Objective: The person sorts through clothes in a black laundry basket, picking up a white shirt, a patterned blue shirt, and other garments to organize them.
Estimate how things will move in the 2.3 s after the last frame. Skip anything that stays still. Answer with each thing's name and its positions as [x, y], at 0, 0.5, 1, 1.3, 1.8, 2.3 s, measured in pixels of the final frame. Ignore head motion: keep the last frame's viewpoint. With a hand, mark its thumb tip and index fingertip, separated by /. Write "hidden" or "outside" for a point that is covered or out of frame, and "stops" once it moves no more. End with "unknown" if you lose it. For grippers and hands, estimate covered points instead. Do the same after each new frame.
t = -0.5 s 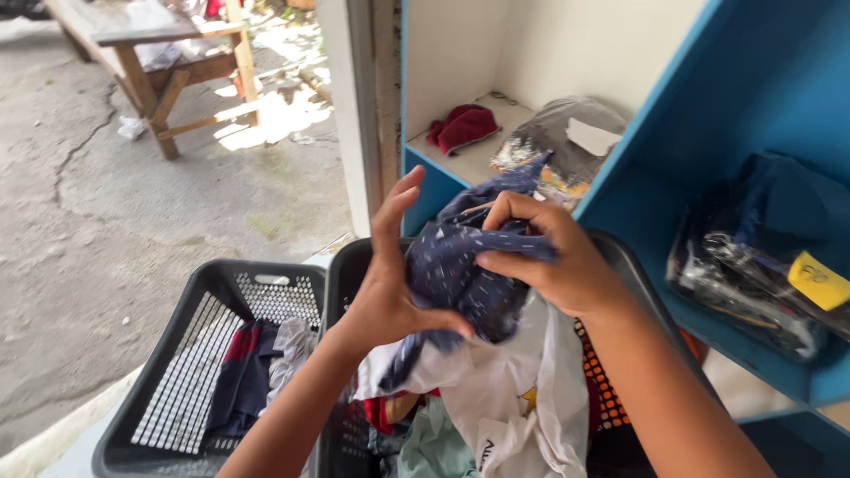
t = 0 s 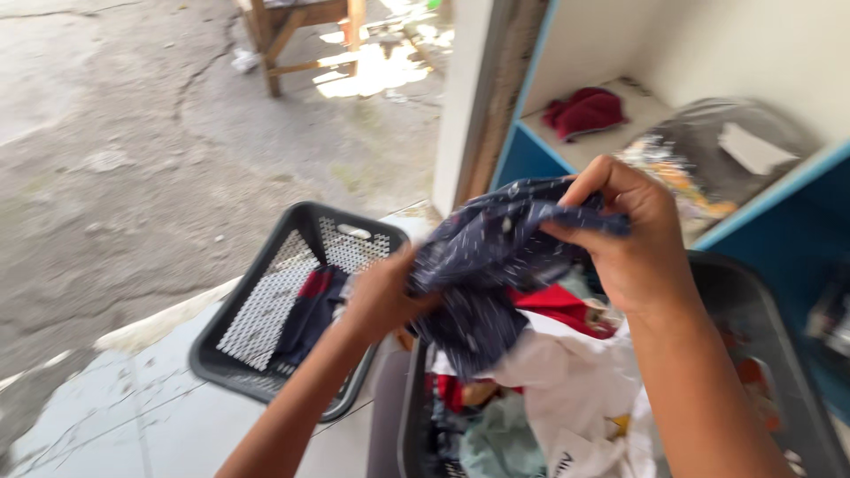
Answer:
navy patterned shirt: [494, 263] [329, 275] [351, 311] stops
white printed shirt: [578, 392] [578, 392] [578, 392] [554, 381] [540, 392] [562, 367]
left hand: [439, 297]/[432, 246] [269, 287]/[262, 248] [481, 381]/[496, 372] [533, 409]/[541, 406] [554, 466]/[567, 434] [563, 367]/[592, 349]
right hand: [541, 224]/[566, 208] [342, 358]/[304, 335] [544, 386]/[537, 365] outside outside [647, 447]/[656, 431]

